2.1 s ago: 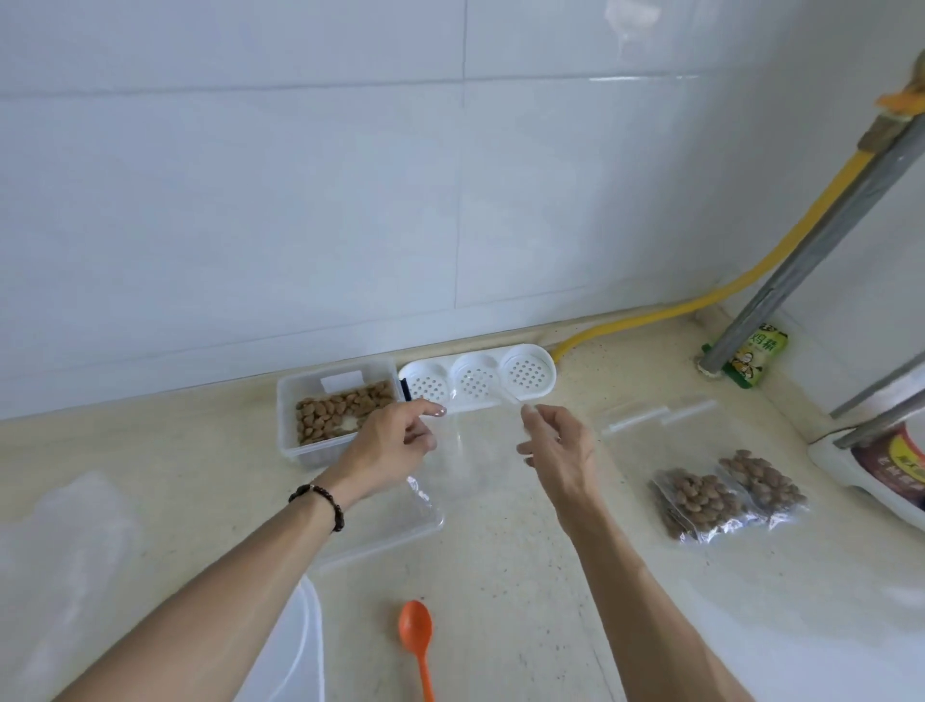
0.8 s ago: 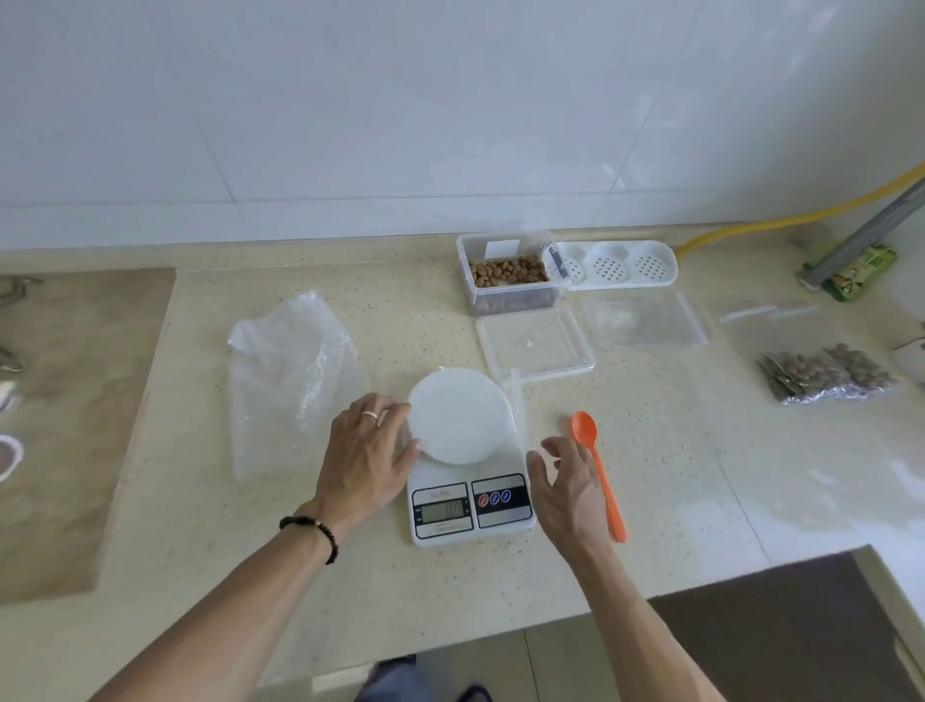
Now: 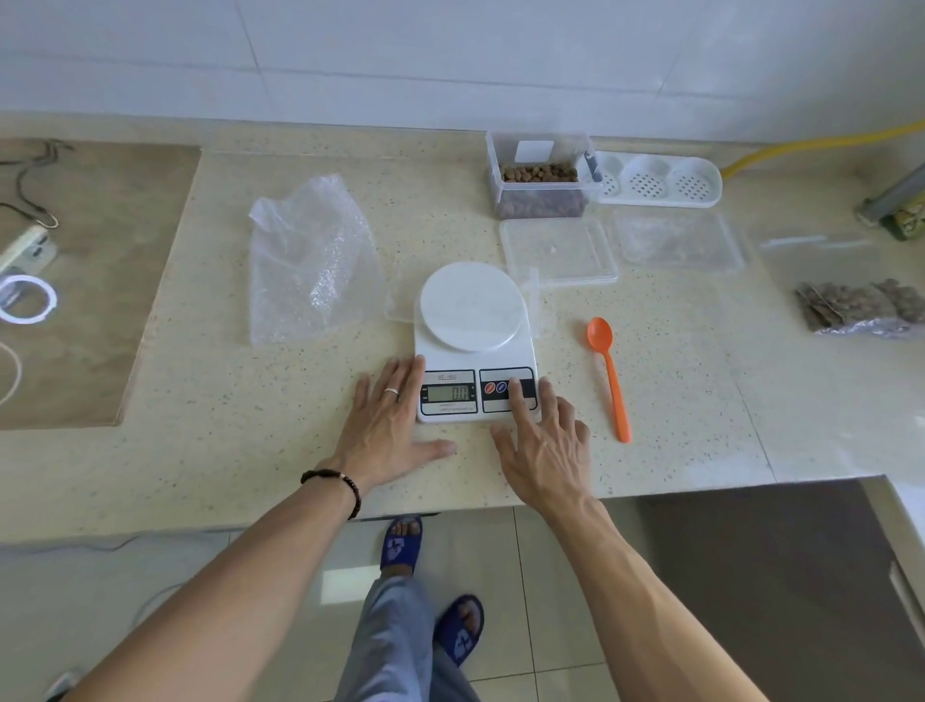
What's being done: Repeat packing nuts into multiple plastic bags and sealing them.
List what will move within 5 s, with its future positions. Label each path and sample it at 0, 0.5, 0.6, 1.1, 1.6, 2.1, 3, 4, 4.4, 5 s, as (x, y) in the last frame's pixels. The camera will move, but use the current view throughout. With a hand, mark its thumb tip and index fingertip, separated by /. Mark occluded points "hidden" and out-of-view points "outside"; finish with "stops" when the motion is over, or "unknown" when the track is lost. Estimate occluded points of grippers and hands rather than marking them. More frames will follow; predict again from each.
orange plastic spoon: (611, 376) (611, 376) (611, 376) (611, 376) (618, 340) (560, 280) (606, 137) (586, 152) (598, 153) (567, 197)
clear plastic zip bag: (465, 295) (465, 295) (465, 295) (465, 295) (465, 295) (490, 294) (533, 171) (513, 135) (488, 148) (485, 153)
left hand: (458, 441)/(414, 350) (458, 441)/(414, 349) (458, 442)/(414, 350) (489, 362)/(468, 295) (537, 302)/(530, 254) (493, 259)/(499, 230) (497, 128)/(495, 157) (524, 172)/(512, 112) (506, 175)/(486, 127) (503, 171)/(477, 124)
right hand: (498, 421)/(517, 374) (494, 425)/(518, 376) (494, 427)/(520, 376) (610, 401)/(628, 377) (622, 359)/(618, 355) (540, 296)/(539, 304) (598, 165)/(591, 162) (613, 165)/(602, 171) (621, 131)/(619, 123) (611, 182)/(607, 174)

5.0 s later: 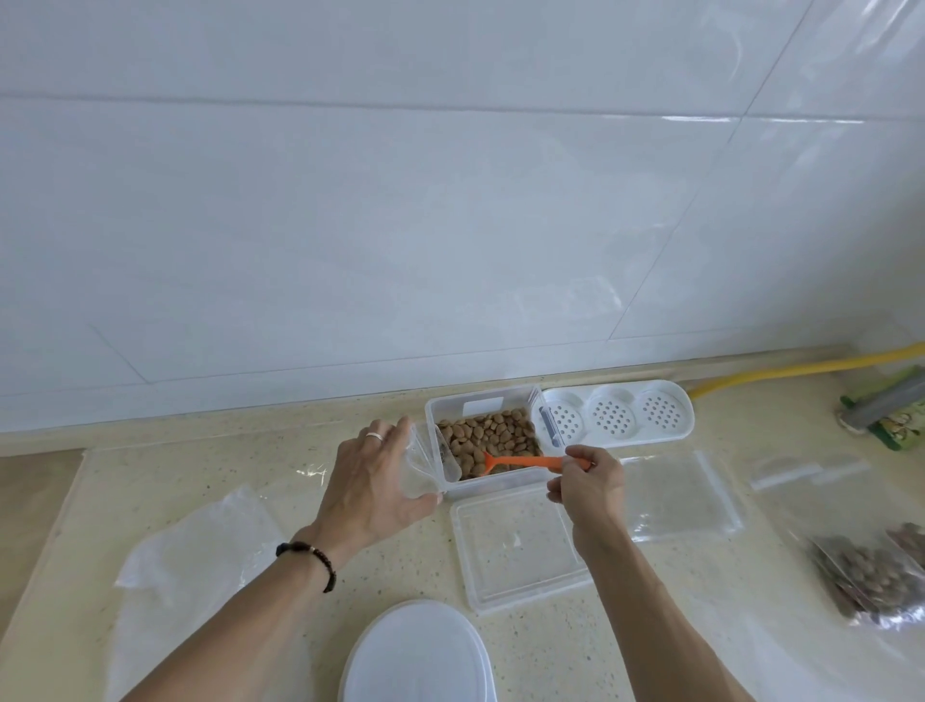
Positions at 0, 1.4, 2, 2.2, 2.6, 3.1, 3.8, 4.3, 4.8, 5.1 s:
orange plastic spoon: (526, 462) (502, 401) (509, 450) (518, 455) (539, 418) (505, 413) (509, 457) (524, 453) (514, 411) (517, 398)
clear plastic zip bag: (421, 460) (447, 432) (417, 441) (418, 441) (441, 429) (453, 430) (409, 441) (418, 432) (465, 426) (465, 425)
left hand: (443, 493)/(410, 417) (473, 451)/(427, 374) (438, 469)/(411, 392) (438, 469)/(412, 393) (452, 455)/(425, 387) (478, 454)/(442, 378) (433, 472)/(406, 396) (435, 459)/(405, 385) (476, 445)/(457, 384) (480, 444)/(452, 372)
right hand: (574, 462)/(568, 450) (551, 391)/(540, 393) (546, 441)/(532, 441) (563, 454)/(550, 443) (602, 427)/(592, 413) (547, 399)/(534, 408) (550, 444)/(533, 447) (573, 457)/(558, 444) (563, 396)/(545, 400) (563, 391)/(548, 396)

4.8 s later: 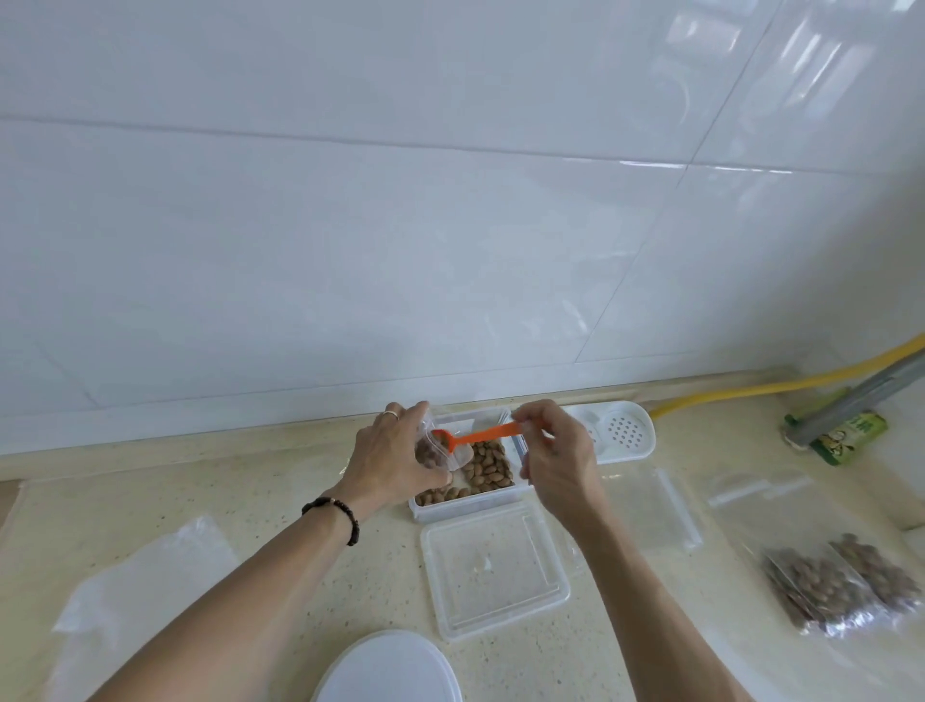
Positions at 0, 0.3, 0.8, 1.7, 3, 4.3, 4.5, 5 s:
orange plastic spoon: (484, 434) (487, 421) (518, 450) (517, 425) (630, 700) outside stops
clear plastic zip bag: (437, 449) (437, 448) (406, 464) (429, 455) (560, 654) outside outside outside
left hand: (447, 468)/(428, 407) (451, 467)/(424, 395) (416, 485)/(394, 413) (441, 480)/(418, 408) (602, 689)/(550, 542) outside/(509, 629) (446, 660)/(445, 692) (422, 677)/(411, 684)
right hand: (532, 419)/(515, 423) (532, 414)/(517, 419) (552, 448)/(535, 448) (573, 429)/(557, 422) outside (599, 648)/(594, 664) (597, 639)/(594, 627) outside

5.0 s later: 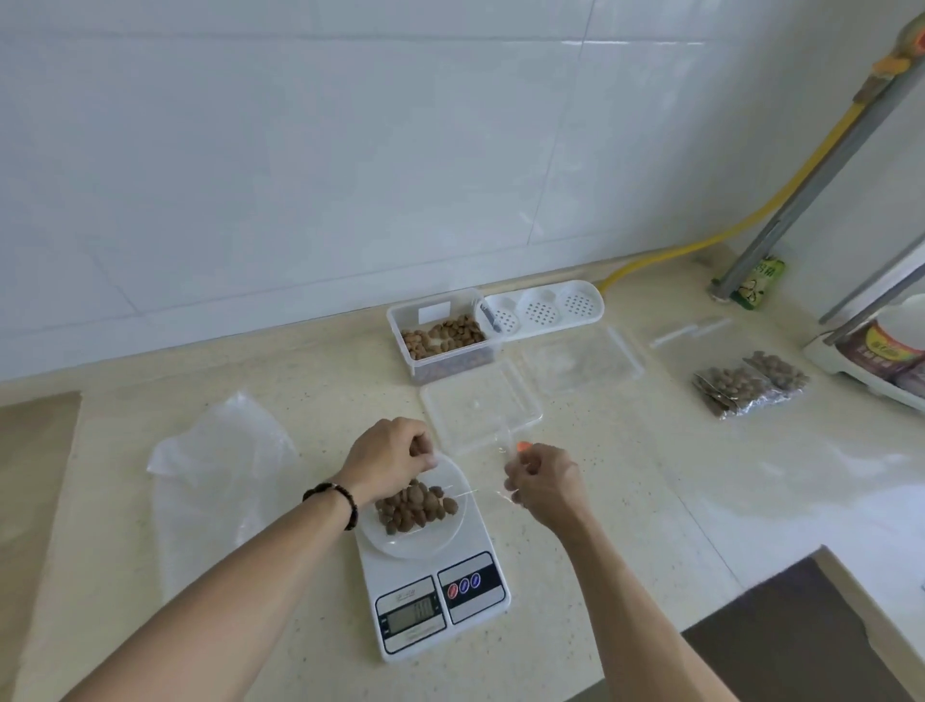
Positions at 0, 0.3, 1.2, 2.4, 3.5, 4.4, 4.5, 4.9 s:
clear plastic zip bag: (441, 489) (440, 488) (419, 488) (447, 472) (424, 391) (425, 387) (425, 383) (509, 380)
left hand: (434, 456)/(427, 459) (426, 446)/(419, 423) (370, 541)/(348, 487) (481, 404)/(464, 415) (431, 298)/(435, 310) (444, 297)/(443, 317) (435, 288)/(440, 304) (520, 307)/(513, 320)
right hand: (515, 465)/(513, 469) (510, 459)/(533, 429) (448, 473)/(462, 424) (518, 464)/(510, 473) (495, 336)/(493, 360) (469, 319)/(472, 339) (496, 321)/(495, 346) (568, 320)/(553, 334)

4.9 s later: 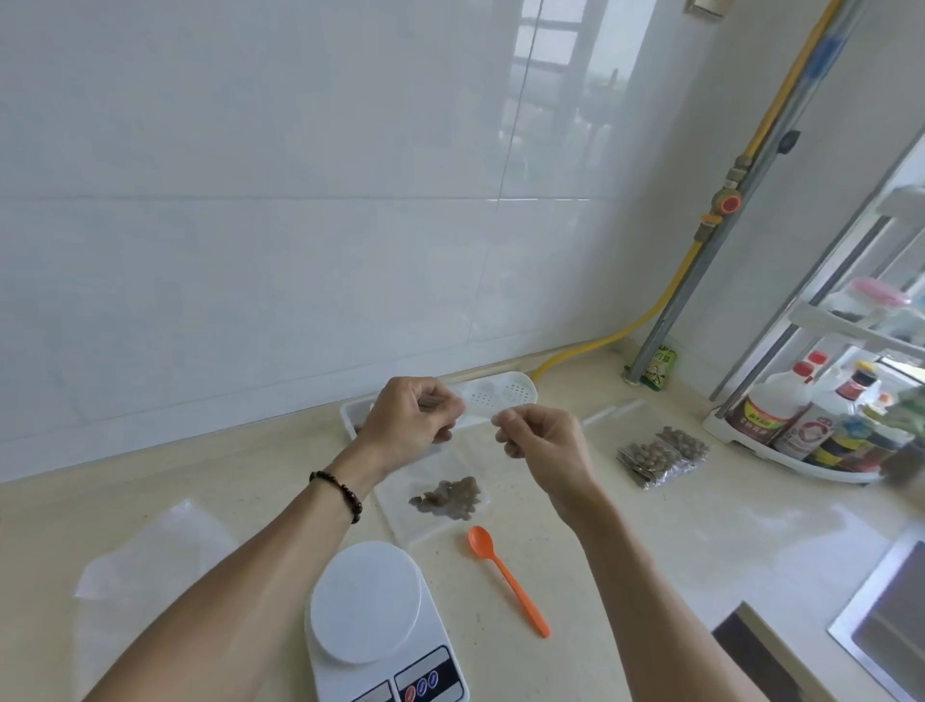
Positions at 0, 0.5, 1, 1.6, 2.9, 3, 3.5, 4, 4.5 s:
clear plastic zip bag: (457, 466) (585, 419) (671, 402) (668, 427) (675, 435) stops
clear plastic zip bag: hidden hidden hidden hidden (526, 451) (530, 450) (492, 471) (368, 588) (372, 591)
left hand: (463, 403)/(458, 414) (582, 375)/(588, 384) (634, 378)/(636, 386) (638, 397)/(623, 397) (524, 454)/(518, 424) (526, 447)/(522, 421) (480, 437)/(480, 438) (332, 540)/(345, 535) (321, 588)/(314, 562)
right hand: (502, 412)/(491, 424) (601, 395)/(598, 412) (692, 415)/(707, 422) (691, 431)/(704, 432) (569, 445)/(571, 430) (571, 436)/(578, 418) (541, 438)/(536, 447) (442, 540)/(439, 546) (451, 559)/(458, 556)

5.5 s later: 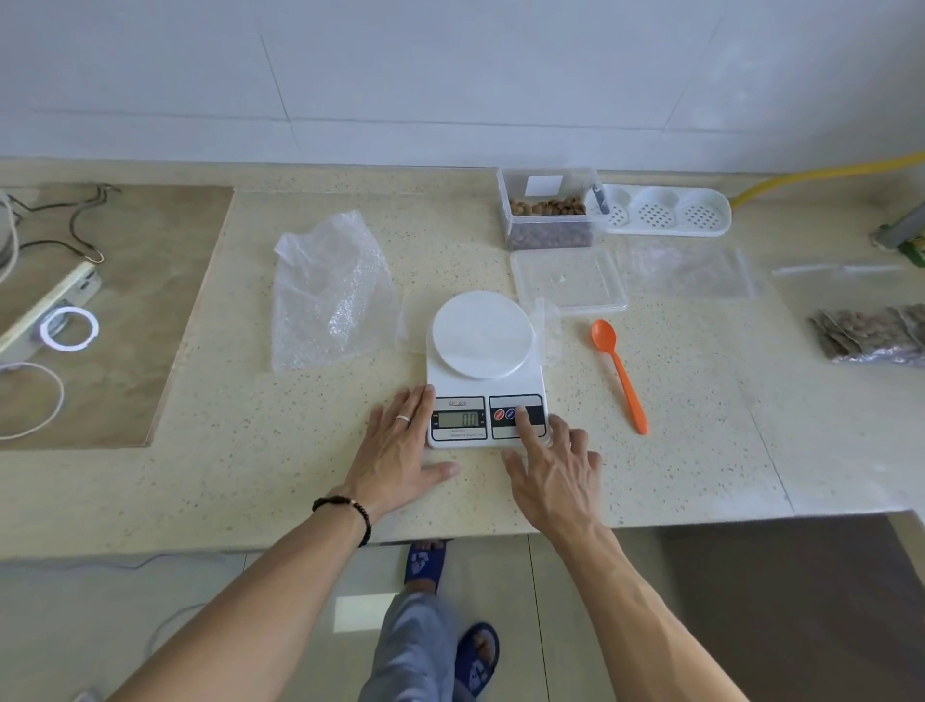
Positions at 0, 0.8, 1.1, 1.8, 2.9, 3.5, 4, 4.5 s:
orange plastic spoon: (622, 373) (622, 373) (622, 373) (575, 301) (622, 157) (576, 156) (607, 170) (567, 212)
clear plastic zip bag: (478, 327) (478, 327) (478, 327) (492, 338) (545, 226) (538, 199) (505, 217) (497, 220)
left hand: (460, 460)/(425, 379) (459, 409)/(441, 359) (545, 342)/(534, 303) (524, 282)/(513, 267) (496, 180)/(492, 199) (545, 207)/(535, 150) (520, 214)/(503, 169) (515, 208)/(496, 168)
right hand: (513, 445)/(524, 401) (574, 421)/(587, 401) (638, 382)/(651, 376) (556, 318)/(565, 320) (607, 187)/(601, 184) (567, 167)/(566, 188) (627, 159)/(631, 150) (594, 201)/(592, 199)

